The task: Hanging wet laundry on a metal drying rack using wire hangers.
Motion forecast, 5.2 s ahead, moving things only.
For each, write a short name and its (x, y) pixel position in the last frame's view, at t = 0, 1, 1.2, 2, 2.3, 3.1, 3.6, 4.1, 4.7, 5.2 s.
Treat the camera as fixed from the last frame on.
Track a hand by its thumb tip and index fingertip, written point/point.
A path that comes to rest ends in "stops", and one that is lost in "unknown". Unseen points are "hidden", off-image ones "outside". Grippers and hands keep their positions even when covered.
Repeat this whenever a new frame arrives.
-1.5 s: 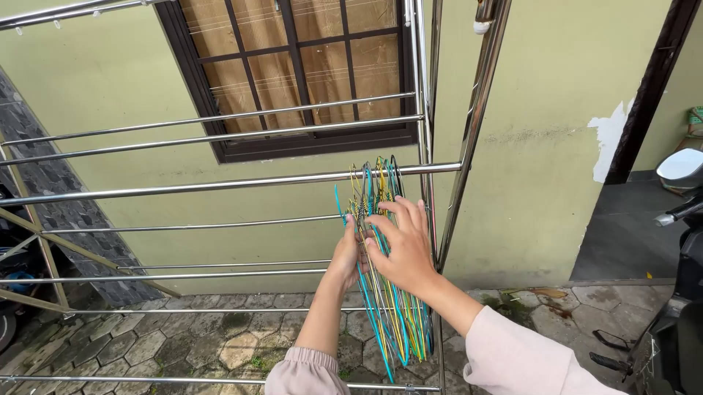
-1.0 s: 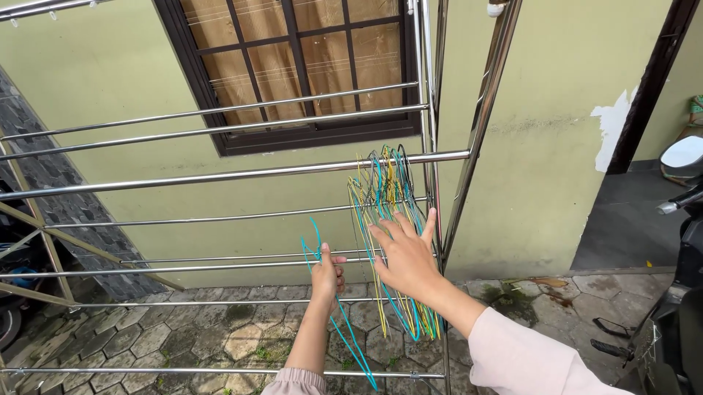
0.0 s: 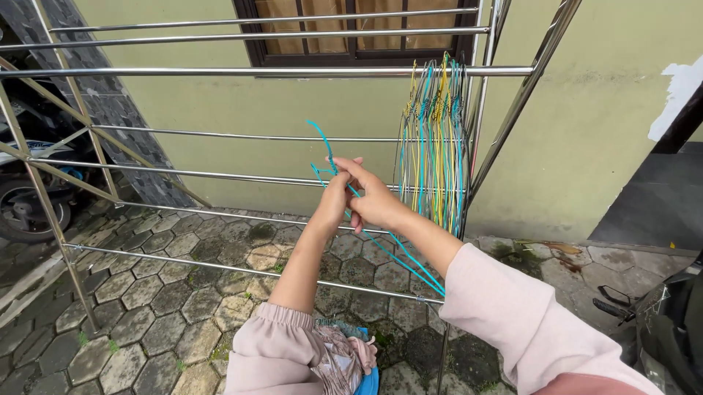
turquoise wire hanger: (362, 208) (352, 348) (346, 350) (355, 361) (369, 365) (371, 361) (367, 346) (372, 339) (330, 307) (334, 287)
brown and white patterned dress: (343, 360) (343, 360) (343, 360) (334, 370) (337, 371) (341, 354) (331, 323) (332, 315) (314, 299) (325, 302)
left hand: (354, 169)/(370, 178) (289, 333)/(300, 340) (289, 345)/(297, 352) (309, 374)/(294, 364) (329, 367)/(299, 360) (316, 332)/(323, 335) (299, 293)/(302, 287) (297, 272)/(301, 267) (291, 235)/(297, 234) (293, 295)/(287, 284)
right hand: (352, 201)/(332, 161) (344, 307)/(339, 309) (343, 314)/(338, 317) (358, 332)/(354, 332) (375, 341)/(370, 339) (369, 336)/(363, 333) (364, 315)/(358, 317) (365, 307)/(360, 314) (293, 281)/(311, 268) (317, 245)/(321, 243)

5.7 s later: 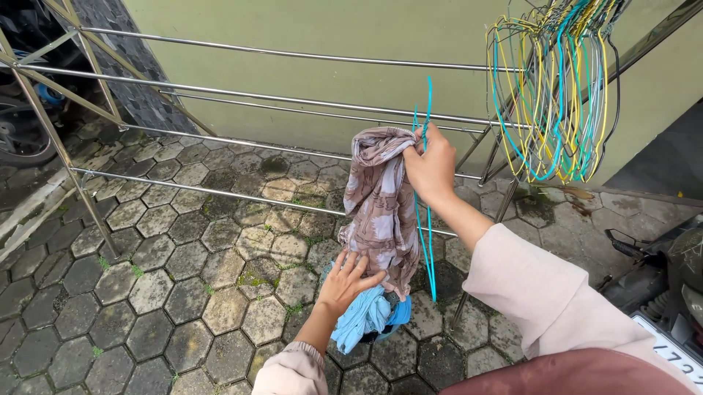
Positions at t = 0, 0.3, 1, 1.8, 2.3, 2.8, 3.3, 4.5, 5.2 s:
turquoise wire hanger: (424, 197) (433, 196) (427, 215) (421, 221) (421, 241) (404, 235) (433, 194) (432, 136) (443, 141)
brown and white patterned dress: (383, 211) (393, 211) (387, 248) (383, 261) (377, 246) (366, 241) (362, 229) (357, 220) (333, 243)
left hand: (363, 279)/(382, 271) (376, 266)/(382, 263) (376, 197)/(376, 189) (352, 158)/(352, 152) (336, 118)/(336, 113) (310, 109)/(309, 106) (263, 121)/(274, 120) (255, 139)/(255, 104) (275, 131)/(276, 91)
right hand: (410, 141)/(413, 142) (420, 140)/(422, 140) (405, 165)/(399, 160) (404, 180)/(406, 181) (384, 206)/(395, 192) (375, 206)/(383, 203) (403, 163)/(406, 154) (405, 139)/(417, 131) (437, 90)/(419, 104)

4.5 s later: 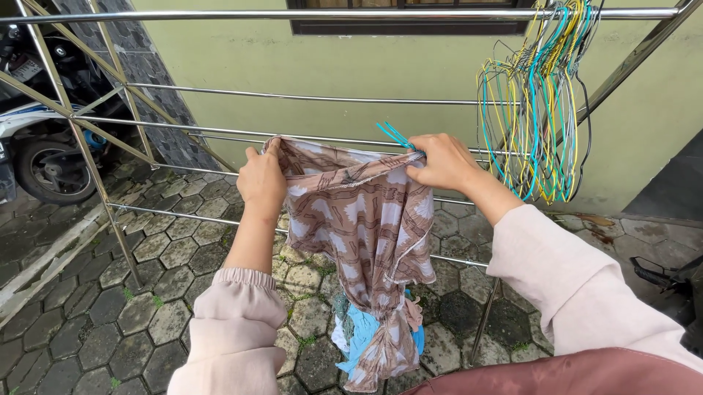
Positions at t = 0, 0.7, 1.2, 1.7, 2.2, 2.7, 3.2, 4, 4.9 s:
turquoise wire hanger: (431, 165) (441, 169) (420, 175) (402, 188) (392, 194) (394, 195) (393, 198) (379, 198) (371, 196)
brown and white patterned dress: (365, 244) (344, 267) (337, 264) (344, 269) (359, 270) (378, 267) (378, 265) (360, 262) (349, 268)
left hand: (272, 172)/(273, 142) (290, 164)/(292, 131) (282, 168)/(285, 135) (301, 174)/(307, 138) (343, 192)/(352, 150) (366, 203)/(373, 180) (372, 167)/(361, 161) (350, 172)/(331, 180) (338, 171)/(321, 180)
right hand: (406, 168)/(417, 161) (432, 125)/(417, 137) (420, 129)/(404, 141) (392, 145)/(384, 160) (387, 149)/(387, 175) (392, 153)/(392, 181) (394, 156)/(393, 179) (393, 190)/(394, 172) (389, 271)/(379, 261)

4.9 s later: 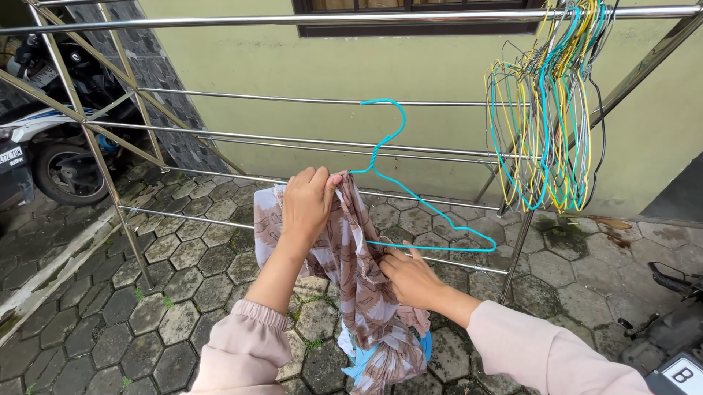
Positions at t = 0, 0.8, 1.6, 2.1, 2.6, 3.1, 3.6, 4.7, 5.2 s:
turquoise wire hanger: (373, 204) (345, 205) (309, 191) (308, 190) (322, 184) (338, 183) (330, 184) (346, 175) (347, 171)
brown and white patterned dress: (351, 276) (342, 264) (346, 262) (344, 264) (346, 265) (356, 265) (351, 266) (358, 267) (361, 267)
left hand: (340, 179)/(323, 188) (312, 189)/(299, 200) (265, 183)/(260, 197) (263, 184)/(257, 201) (286, 183)/(279, 201) (304, 182)/(296, 202) (292, 184)/(288, 205) (268, 185)/(270, 202) (248, 188)/(252, 204)
right hand: (394, 279)/(383, 269) (420, 277)/(421, 268) (423, 233)/(436, 222) (422, 206)/(437, 207) (391, 196)/(405, 201) (374, 214)/(386, 214) (401, 179)/(408, 157) (428, 172)/(419, 168) (432, 168)/(424, 165)

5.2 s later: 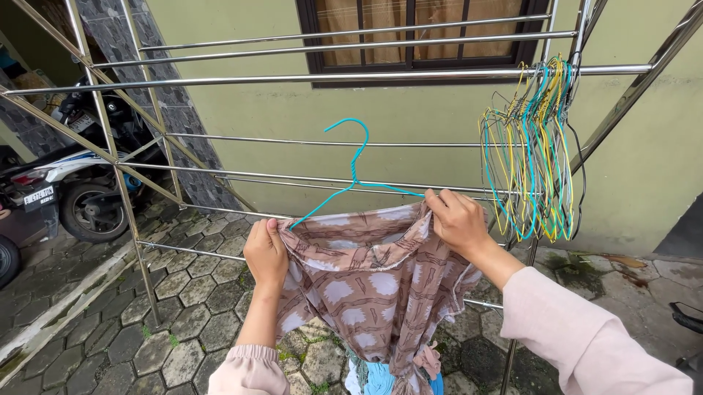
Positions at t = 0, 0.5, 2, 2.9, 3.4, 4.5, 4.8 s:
turquoise wire hanger: (360, 204) (363, 168) (296, 125) (176, 126) (80, 130) outside outside
brown and white patterned dress: (373, 294) (381, 276) (341, 273) (279, 258) (199, 270) (68, 274) (48, 242)
left hand: (271, 220)/(274, 234) (257, 194)/(257, 218) (122, 203)/(133, 242) (171, 151)/(158, 148) (138, 105)/(115, 102) outside outside
right hand: (437, 201)/(429, 198) (446, 162)/(439, 157) (410, 119)/(387, 104) (286, 112)/(275, 109) (183, 134)/(180, 134) outside outside

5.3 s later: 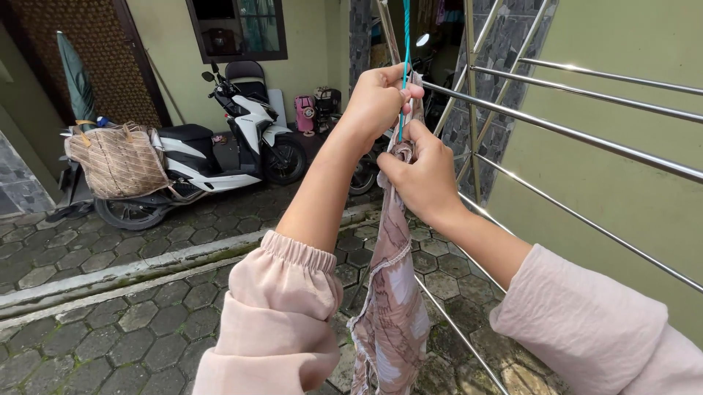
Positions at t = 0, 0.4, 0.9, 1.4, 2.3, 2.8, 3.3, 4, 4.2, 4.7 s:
turquoise wire hanger: (404, 103) (383, 36) outside outside outside outside outside outside stops
brown and white patterned dress: (392, 280) (372, 191) (354, 124) (355, 89) (366, 95) (365, 95) (358, 99) (358, 98) (374, 117) (383, 126)
left hand: (401, 94)/(415, 67) (389, 55)/(392, 30) (365, 4)/outside outside outside outside (363, 6)/outside (323, 74)/(301, 58) (328, 118)/(313, 110) (322, 148)/(321, 139)
right hand: (387, 158)/(406, 157) (367, 105)/(379, 106) (336, 34)/(344, 34) outside outside/(365, 0) outside/(363, 7) (367, 37)/(379, 18) (436, 128)/(437, 128) (432, 129)/(437, 122) (418, 141)/(428, 137)

